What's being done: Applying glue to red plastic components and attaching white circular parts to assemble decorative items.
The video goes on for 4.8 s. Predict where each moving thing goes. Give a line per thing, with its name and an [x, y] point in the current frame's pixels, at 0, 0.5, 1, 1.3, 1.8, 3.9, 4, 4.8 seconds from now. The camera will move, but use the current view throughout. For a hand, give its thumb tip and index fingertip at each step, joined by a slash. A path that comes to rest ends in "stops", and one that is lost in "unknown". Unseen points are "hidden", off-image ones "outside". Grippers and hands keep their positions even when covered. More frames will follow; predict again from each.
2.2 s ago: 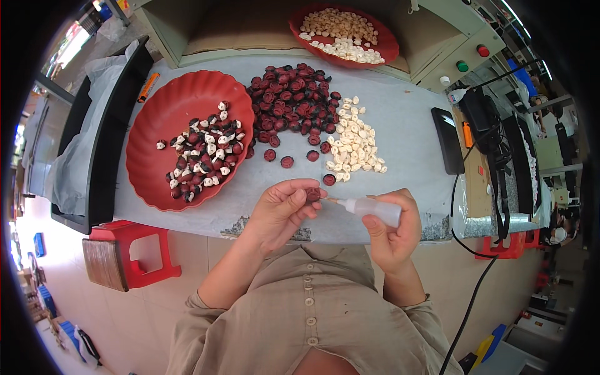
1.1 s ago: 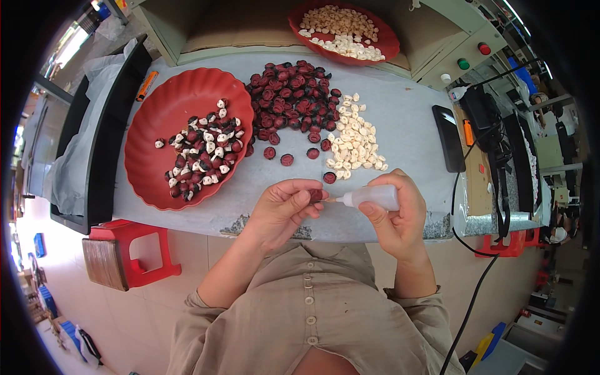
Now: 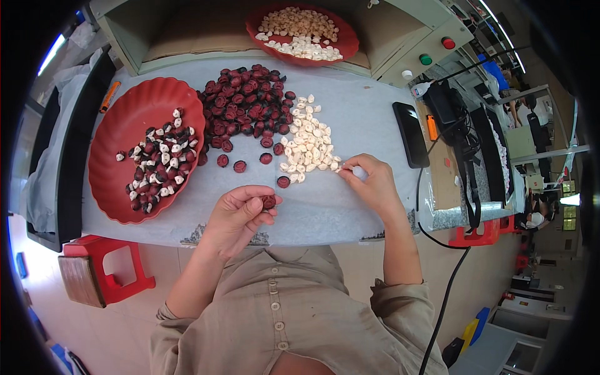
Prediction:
translucent glue bottle: [360, 172] [325, 190] [307, 195] [309, 199] [342, 182] [326, 207] [324, 207] [314, 213]
dark red plastic component: [283, 182] [283, 182] [283, 182] [283, 182] [283, 182] [258, 191] stops
small white circular part: [338, 170] [294, 189] [276, 194] [276, 198] hidden hidden hidden hidden
left hand: [256, 199]/[270, 191] [263, 193]/[277, 186] [264, 191]/[278, 186] [265, 191]/[279, 187] [279, 201]/[284, 191] [243, 187]/[263, 181] stops
right hand: [345, 172]/[347, 164] [299, 194]/[299, 182] [284, 198]/[281, 187] [284, 203]/[282, 192] [332, 185]/[338, 166] [315, 212]/[329, 191] [312, 213]/[328, 192] [300, 219]/[316, 197]

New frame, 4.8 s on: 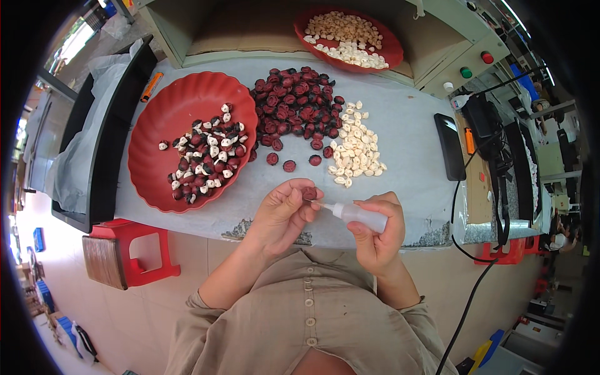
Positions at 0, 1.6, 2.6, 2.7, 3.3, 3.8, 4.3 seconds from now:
translucent glue bottle: [362, 217] [369, 204] [377, 196] [390, 189] [379, 182] [363, 185] [362, 195]
dark red plastic component: [308, 193] [311, 198] [314, 201] [314, 201] [311, 201] [312, 202] [321, 197]
small white circular part: hidden hidden hidden hidden hidden [345, 181] [330, 195]
left hand: [293, 188]/[310, 184] [297, 189]/[314, 189] [302, 195]/[317, 194] [302, 195]/[317, 193] [298, 195]/[314, 192] [300, 195]/[315, 192] [314, 188]/[327, 191]
right hand: [348, 222]/[365, 202] [361, 208]/[371, 193] [364, 204]/[375, 182] [384, 197]/[392, 176] [369, 187]/[374, 173] [350, 184]/[356, 177] [335, 199]/[340, 191]

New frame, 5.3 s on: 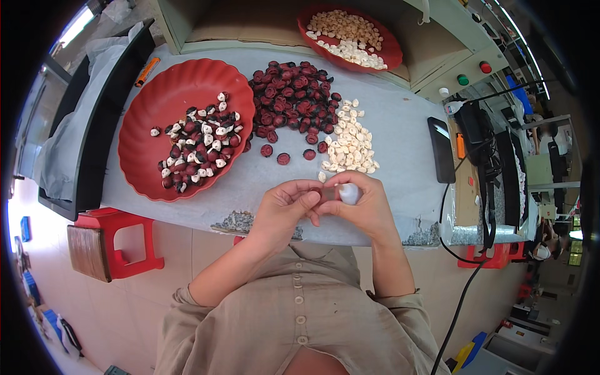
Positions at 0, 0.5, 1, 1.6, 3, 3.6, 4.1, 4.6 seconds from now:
translucent glue bottle: [348, 193] [394, 186] [393, 187] [380, 185] [368, 206] [368, 210] [375, 209] [369, 200]
dark red plastic component: [326, 195] [315, 200] [190, 142] hidden hidden hidden hidden hidden
dark red plastic component: [283, 158] [283, 158] [283, 158] [288, 175] hidden hidden [311, 192] [312, 194]
left hand: [315, 192]/[323, 187] [317, 198]/[324, 196] [196, 155]/[198, 135] [292, 178]/[294, 171] unknown
right hand: [329, 202]/[336, 187] [371, 185]/[381, 185] [369, 186]/[378, 185] [382, 184]/[380, 171] [356, 212]/[371, 195] [352, 215]/[372, 199] [365, 213]/[380, 198] [364, 203]/[372, 189]

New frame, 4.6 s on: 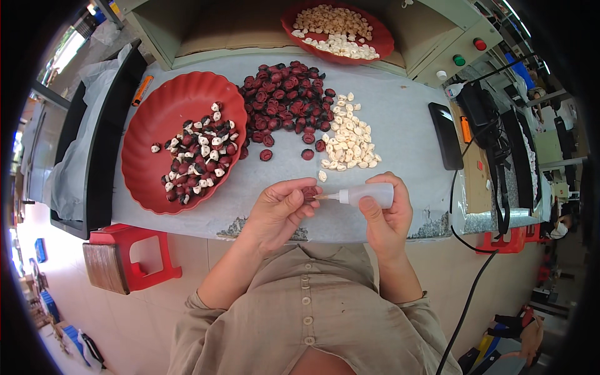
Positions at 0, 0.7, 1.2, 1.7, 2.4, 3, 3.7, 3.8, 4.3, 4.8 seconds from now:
translucent glue bottle: [368, 195] [371, 190] [385, 177] [352, 175] [365, 187] [377, 189] [371, 194] [362, 198] [355, 200] [353, 196]
dark red plastic component: [310, 194] [313, 197] [302, 193] [275, 196] [279, 198] [283, 199] [318, 196] stops
small white circular part: [322, 175] [322, 175] [322, 175] [322, 175] [346, 182] [354, 190] [339, 192] [330, 193] [322, 195] [322, 198]
right hand: [363, 199]/[371, 183] [359, 198]/[368, 178] [385, 184]/[385, 166] [334, 176]/[339, 173] [351, 185]/[355, 180] [361, 191]/[365, 183] [346, 193]/[346, 185] [335, 195]/[336, 186] [328, 200]/[330, 189] [328, 203]/[332, 194]

